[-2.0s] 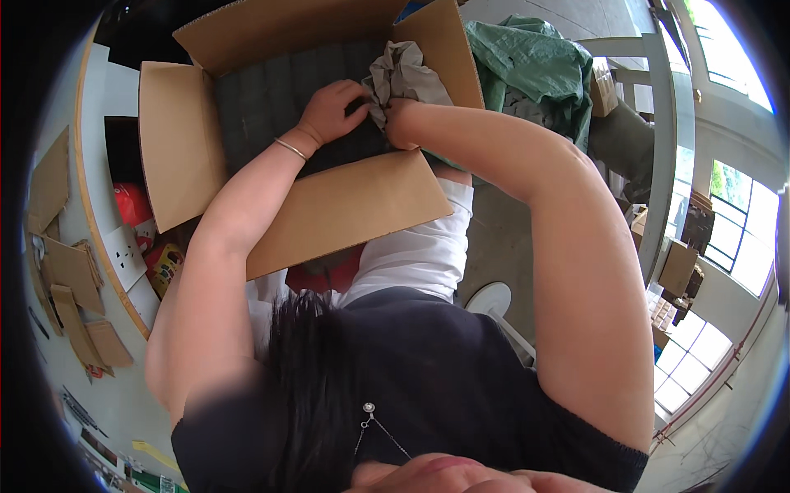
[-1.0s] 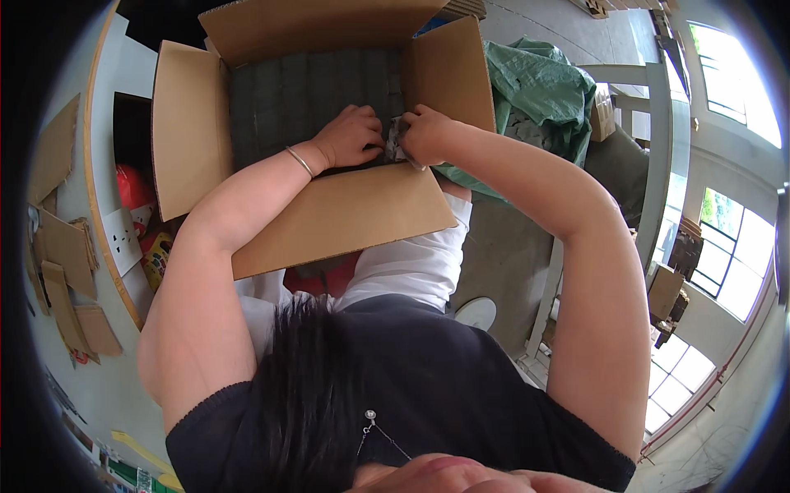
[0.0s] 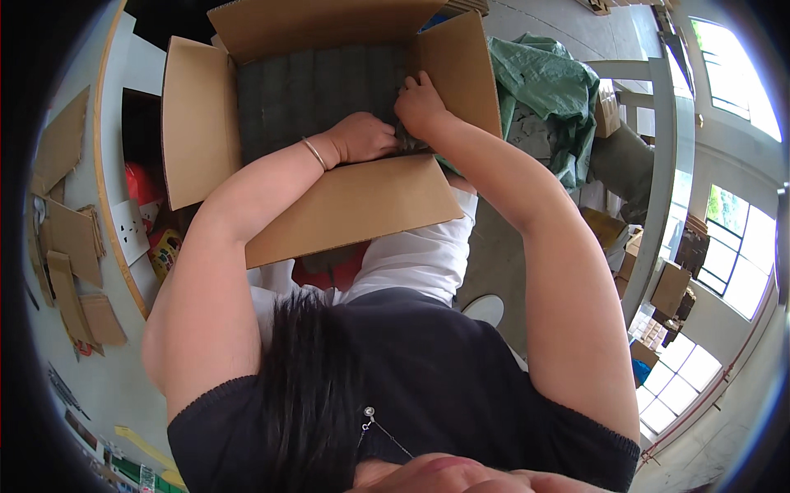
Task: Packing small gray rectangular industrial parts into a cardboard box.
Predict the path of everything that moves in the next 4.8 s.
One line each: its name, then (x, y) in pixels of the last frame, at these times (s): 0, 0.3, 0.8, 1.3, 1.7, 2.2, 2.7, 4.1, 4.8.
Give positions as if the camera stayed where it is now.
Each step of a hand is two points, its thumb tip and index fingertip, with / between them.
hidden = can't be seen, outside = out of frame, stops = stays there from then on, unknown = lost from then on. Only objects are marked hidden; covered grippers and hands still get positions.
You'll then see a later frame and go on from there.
left hand: (391, 150)/(392, 149) (403, 147)/(401, 148) (381, 119)/(384, 114) (369, 99)/(372, 87) (366, 95)/(368, 83) (368, 92)/(366, 62) (376, 98)/(370, 64) (398, 120)/(399, 103) (397, 124)/(401, 107)
right hand: (412, 113)/(410, 108) (408, 111)/(407, 107) (432, 147)/(432, 146) (434, 148)/(432, 143) (427, 148)/(420, 143) (485, 82)/(472, 74) (471, 143)/(482, 142) (492, 137)/(506, 133) (493, 141)/(507, 135)

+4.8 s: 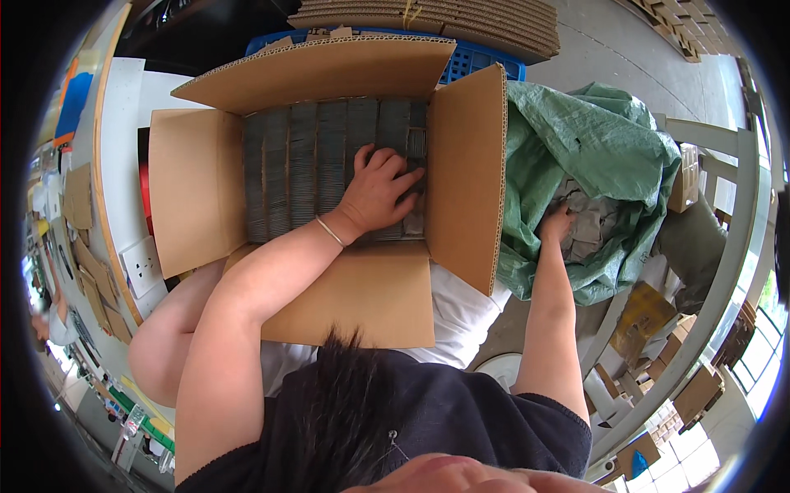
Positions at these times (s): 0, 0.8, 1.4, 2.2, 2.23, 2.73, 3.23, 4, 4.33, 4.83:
small gray paper scrap: hidden hidden hidden (550, 214) (549, 214) (537, 222) (534, 222) (532, 227) (531, 230) (523, 228)
left hand: (409, 195)/(417, 175) (412, 190)/(411, 166) (408, 182)/(408, 154) (414, 168)/(413, 141) (414, 168)/(412, 141) (419, 172)/(416, 143) (420, 175)/(418, 141) (421, 180)/(415, 138) (414, 176)/(414, 141) (408, 171)/(414, 141)
right hand: (547, 206)/(564, 202) (544, 203)/(559, 201) (551, 206)/(549, 201) (552, 219)/(552, 222) (551, 219)/(550, 223) (531, 229)/(531, 230) (529, 229)/(530, 230) (526, 236)/(527, 239) (526, 237)/(526, 236) (518, 237)/(521, 235)

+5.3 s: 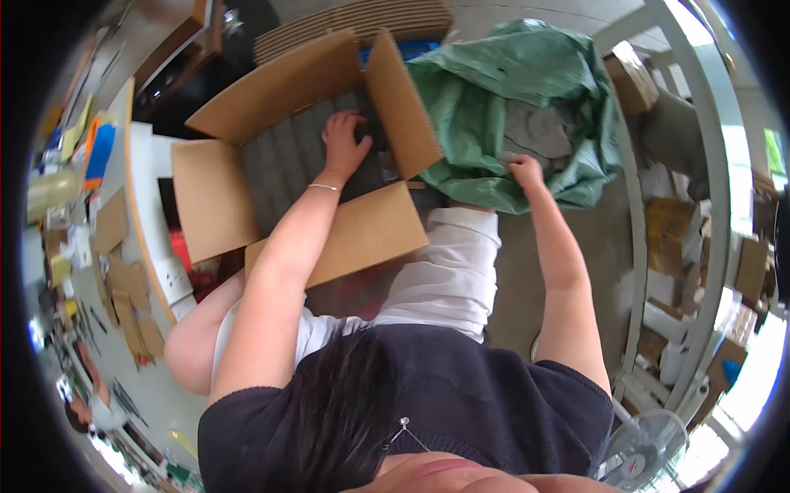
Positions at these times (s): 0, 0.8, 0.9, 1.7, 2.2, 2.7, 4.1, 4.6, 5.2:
small gray paper scrap: (509, 158) hidden hidden (515, 141) (343, 107) (363, 118) (368, 105) hidden hidden
left hand: (363, 141)/(359, 123) (349, 140)/(341, 128) (352, 139)/(344, 127) (369, 146)/(366, 132) (374, 145)/(368, 128) (382, 143)/(373, 122) (353, 125)/(351, 120) stops
right hand: (509, 165)/(509, 162) (530, 149)/(532, 149) (527, 151)/(530, 150) (514, 148)/(516, 138) (374, 104)/(366, 96) (374, 108)/(368, 106) (381, 122)/(378, 115) (388, 138)/(388, 136) (412, 169)/(408, 161)

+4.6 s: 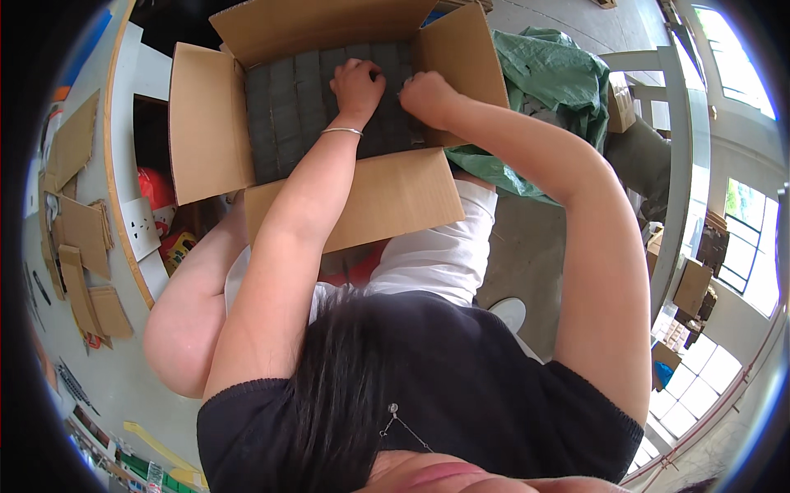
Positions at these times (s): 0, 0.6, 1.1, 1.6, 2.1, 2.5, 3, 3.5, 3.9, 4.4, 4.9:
left hand: (378, 77)/(377, 71) (380, 79)/(378, 73) (399, 93)/(399, 82) (405, 101)/(404, 89) (405, 100)/(403, 89) (406, 100)/(405, 88) (389, 92)/(397, 86) (386, 100)/(392, 90) (384, 99)/(392, 90) (384, 99)/(392, 95) (389, 103)/(395, 95)
right hand: (416, 101)/(415, 99) (431, 137)/(426, 128) (434, 142)/(426, 134) (431, 83)/(432, 79) (423, 100)/(426, 92) (423, 104)/(426, 96) (452, 64)/(444, 51) (519, 165)/(517, 156) (487, 199)/(484, 188) stops

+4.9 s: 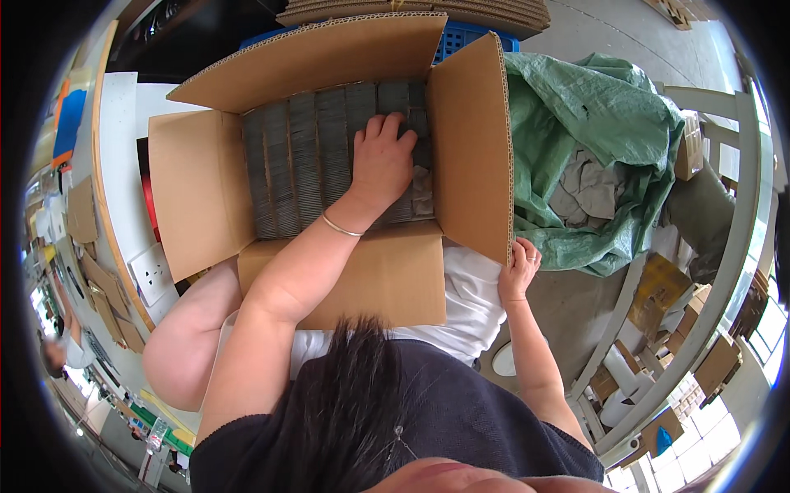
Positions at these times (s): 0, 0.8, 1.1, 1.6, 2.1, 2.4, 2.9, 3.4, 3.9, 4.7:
gray packing paper sheet: hidden hidden hidden hidden (600, 177) (596, 173) (596, 190) (488, 241) (488, 315) (430, 161)
left hand: (402, 152)/(410, 142) (422, 158)/(419, 140) (420, 158)/(415, 137) (414, 153)/(406, 133) (407, 160)/(406, 154) (404, 176)/(405, 171) (407, 176)/(406, 170) (456, 199)/(453, 180) (477, 317)/(486, 299) (408, 161)/(411, 149)

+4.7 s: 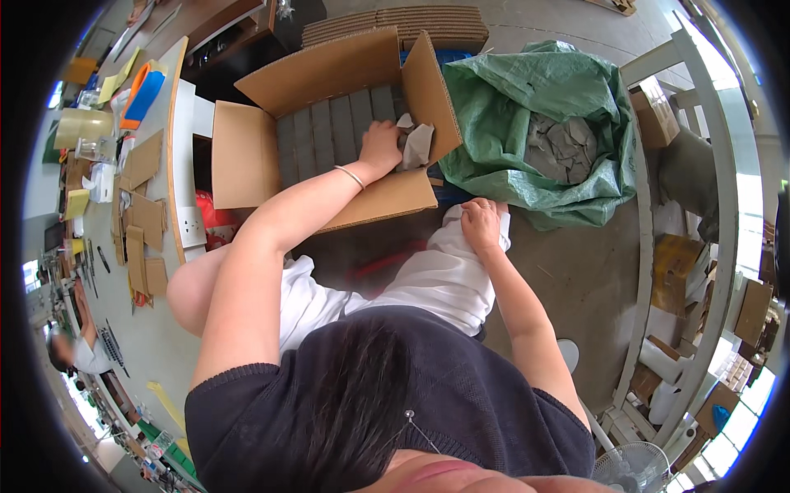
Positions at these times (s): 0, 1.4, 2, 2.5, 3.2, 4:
left hand: (398, 144)/(399, 136) (400, 166)/(398, 163) (399, 152)/(406, 131) (400, 160)/(399, 160) (396, 150)/(394, 142) (400, 147)/(401, 147)

